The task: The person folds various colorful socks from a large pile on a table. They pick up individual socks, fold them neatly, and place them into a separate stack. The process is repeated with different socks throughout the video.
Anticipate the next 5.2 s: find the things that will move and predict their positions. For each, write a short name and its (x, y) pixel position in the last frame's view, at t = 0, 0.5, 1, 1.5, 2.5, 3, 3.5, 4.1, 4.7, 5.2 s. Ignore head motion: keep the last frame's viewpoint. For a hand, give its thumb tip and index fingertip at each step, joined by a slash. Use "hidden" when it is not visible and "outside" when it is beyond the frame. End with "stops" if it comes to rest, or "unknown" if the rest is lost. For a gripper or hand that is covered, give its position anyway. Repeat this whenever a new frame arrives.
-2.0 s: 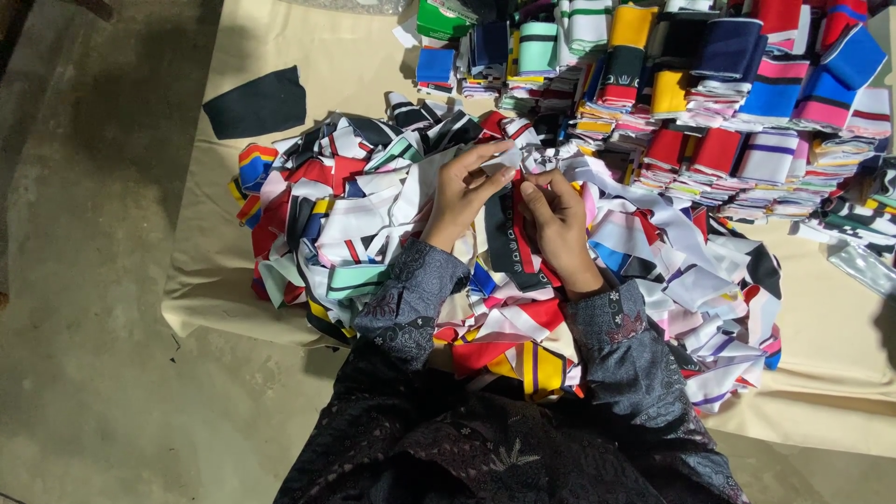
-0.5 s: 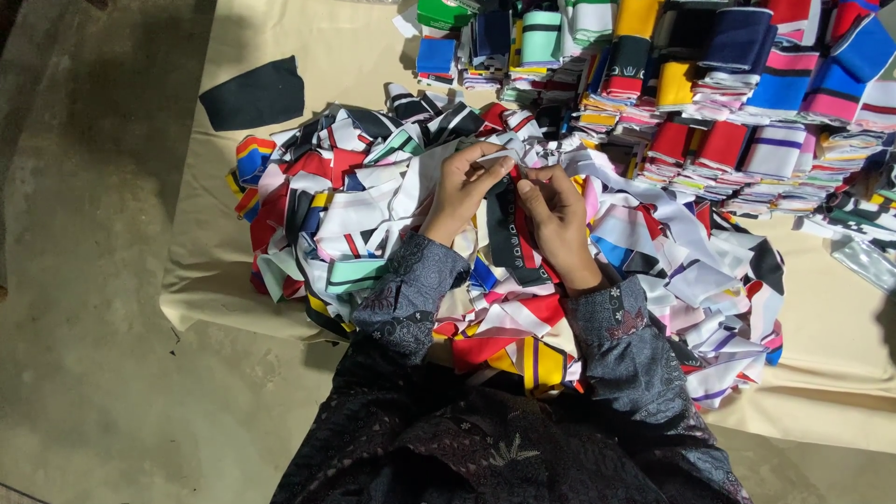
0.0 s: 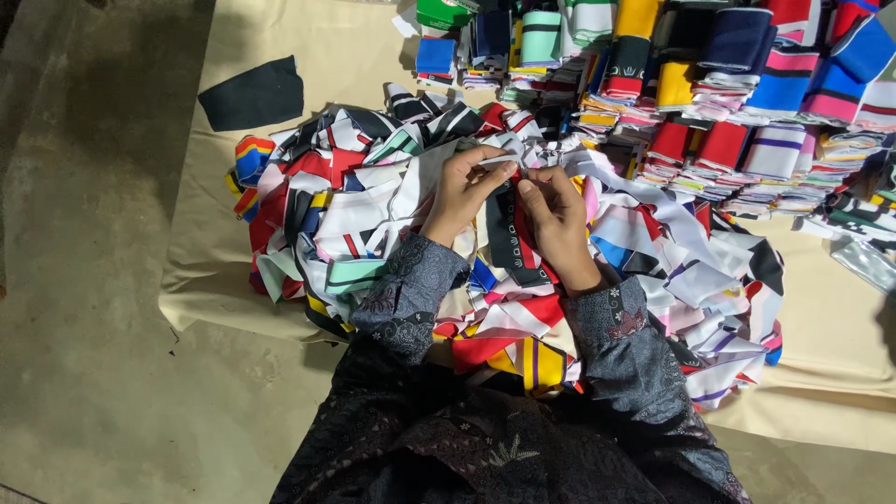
black fabric strip with red edge and white pattern: (514, 231) (513, 231) (513, 231) (512, 231) (508, 222) (506, 227) (565, 258) (590, 300) (602, 283) (576, 226)
blue and black thread snips: hidden hidden hidden hidden hidden (606, 218) (608, 227) (611, 238) stops
left hand: (514, 165)/(515, 159) (517, 166)/(516, 158) (514, 170)/(509, 162) (519, 170)/(514, 161) (510, 156)/(510, 149) (511, 156)/(514, 150) (578, 218)/(598, 211) (563, 332)/(609, 281) (578, 288)/(563, 294) (573, 213)/(576, 199)
right hand: (523, 182)/(522, 180) (528, 181)/(525, 180) (529, 181)/(526, 177) (527, 181)/(524, 177) (540, 173)/(539, 166) (583, 234)/(611, 196) (545, 273)/(538, 259) (609, 304)/(592, 294) (624, 295)/(615, 241) (559, 277)/(556, 286)

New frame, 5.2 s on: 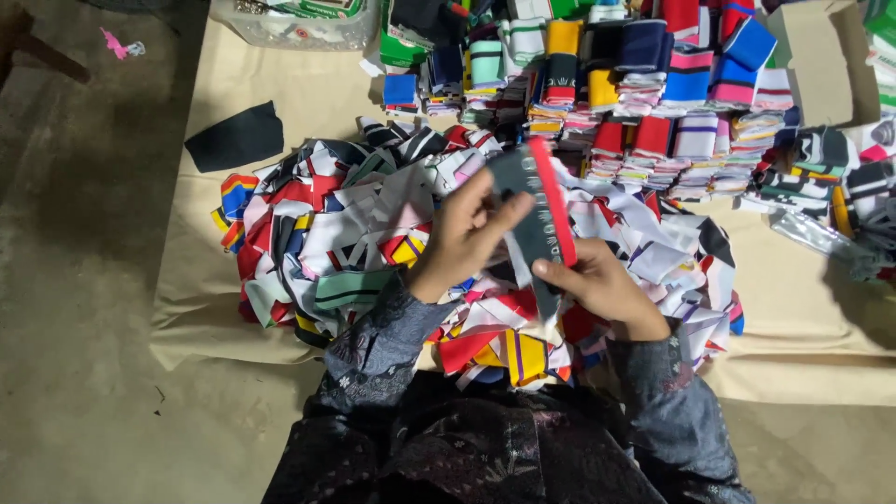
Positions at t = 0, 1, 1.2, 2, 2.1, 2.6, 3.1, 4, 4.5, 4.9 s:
black fabric strip with red edge and white pattern: (538, 217) (562, 269) (548, 256) (519, 255) (524, 260) (553, 282) (563, 293) (557, 276) stops
left hand: (531, 202)/(533, 192) (559, 275)/(567, 262) (555, 261)/(557, 253) (525, 264)/(521, 252) (532, 249)/(521, 260) (570, 260)/(585, 264) (573, 281)/(580, 281) (560, 258)/(560, 251) (575, 274)/(572, 265) (583, 281)/(574, 255)
right hand: (531, 268)/(530, 277) (560, 320)/(574, 307) (547, 323)/(559, 308) (580, 252)/(582, 252) (580, 253)/(581, 253) (573, 254)/(575, 254) (572, 253)/(575, 256) (573, 257)/(570, 258) (577, 258)/(570, 262) (585, 247)/(572, 257)

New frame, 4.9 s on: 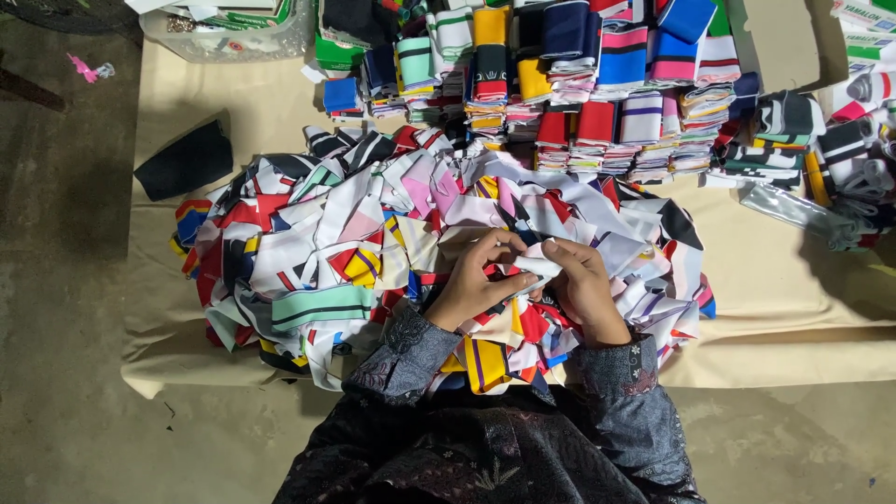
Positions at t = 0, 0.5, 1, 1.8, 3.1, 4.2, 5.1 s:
black fabric strip with red edge and white pattern: (515, 274) (507, 278) (497, 288) (502, 273) (497, 290) (495, 260) (505, 250)
left hand: (537, 279)/(527, 252) (533, 266)/(528, 267) (524, 281)/(537, 281) (530, 273)/(534, 248) (414, 283)/(414, 272) (411, 263)/(401, 238) (411, 234)/(418, 223)
right hand: (544, 240)/(531, 252) (539, 250)/(533, 257) (538, 249)/(532, 252) (526, 271)/(527, 272) (604, 306)/(598, 290) (599, 257)/(605, 253) (604, 261)/(620, 237)

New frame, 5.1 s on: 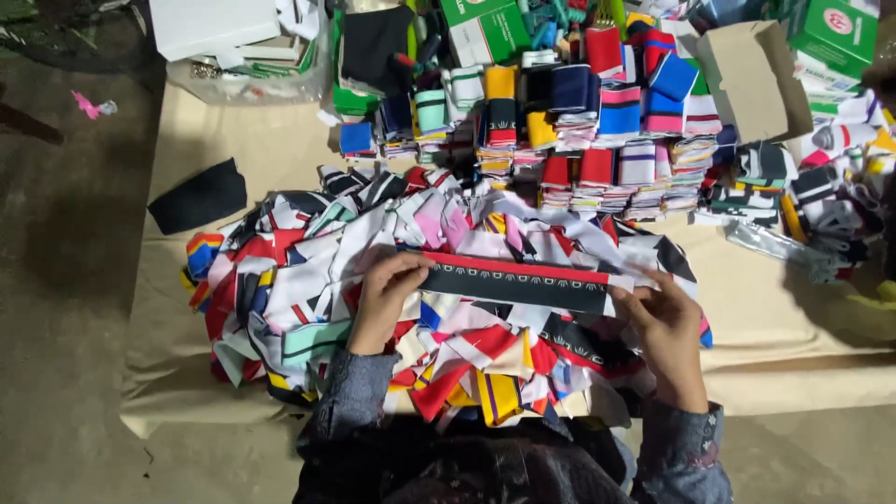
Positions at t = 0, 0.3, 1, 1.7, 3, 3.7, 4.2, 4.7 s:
black fabric strip with red edge and white pattern: (518, 283) (522, 284) (514, 285) (509, 285) (498, 302) (502, 305) (499, 284) (502, 275)
left hand: (428, 269)/(435, 258) (436, 274)/(442, 265) (469, 281)/(463, 272) (497, 299)/(487, 285) (453, 295)/(458, 286) (487, 298)/(495, 290) (473, 275)/(476, 266) (466, 273)/(468, 263)
right hand: (611, 293)/(625, 270) (618, 291)/(620, 295) (575, 283)/(574, 290) (509, 300)/(498, 288) (538, 311)/(535, 303) (516, 309)/(515, 297) (525, 307)/(517, 281) (535, 292)/(525, 266)

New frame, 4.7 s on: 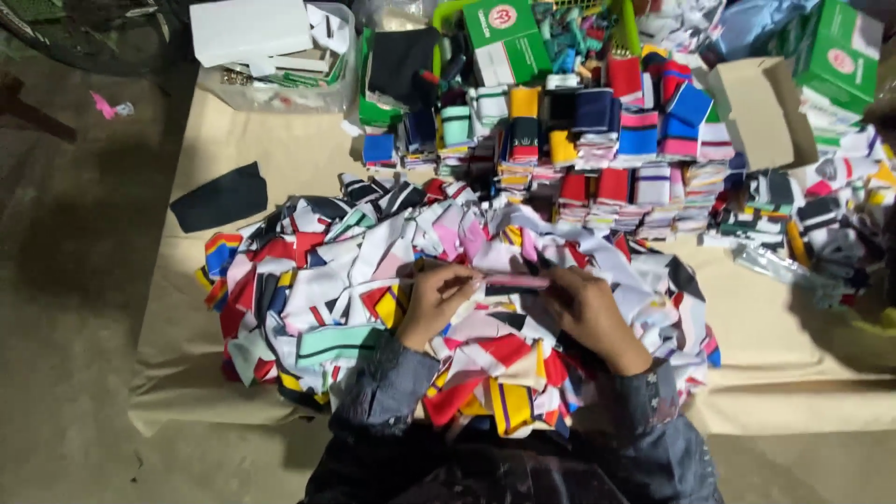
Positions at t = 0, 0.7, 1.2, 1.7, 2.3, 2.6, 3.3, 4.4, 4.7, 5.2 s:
black fabric strip with red edge and white pattern: (514, 287) (512, 275) (506, 280) (501, 278) (504, 263) (504, 261) (494, 255) (480, 224) (475, 226) (478, 236)
left hand: (479, 283)/(481, 274) (491, 279)/(484, 271) (494, 280)/(487, 273) (498, 281)/(494, 250) (495, 258)/(500, 246) (496, 257)/(505, 252) (492, 253)/(492, 241) (474, 230)/(475, 225) (470, 233)/(471, 222) (467, 230)/(470, 227)
right hand: (546, 305)/(537, 279) (526, 270)/(534, 263) (534, 324)/(540, 322) (578, 305)/(578, 286) (515, 262)/(502, 244) (510, 257)/(500, 252) (499, 250)/(494, 245) (488, 227)/(487, 227) (478, 237)/(475, 230) (487, 233)/(477, 226)

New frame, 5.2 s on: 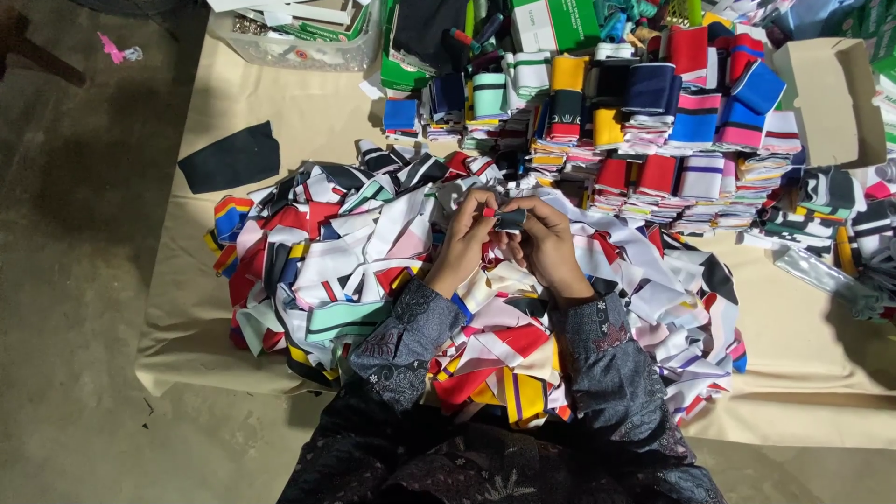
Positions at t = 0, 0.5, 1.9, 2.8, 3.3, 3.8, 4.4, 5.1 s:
right hand: (516, 215)/(505, 206) (515, 220)/(503, 202) (521, 213)/(506, 207) (498, 219)/(495, 222) (493, 224)/(492, 233) (503, 215)/(500, 215) (503, 217)/(508, 197) (522, 203)/(519, 203)

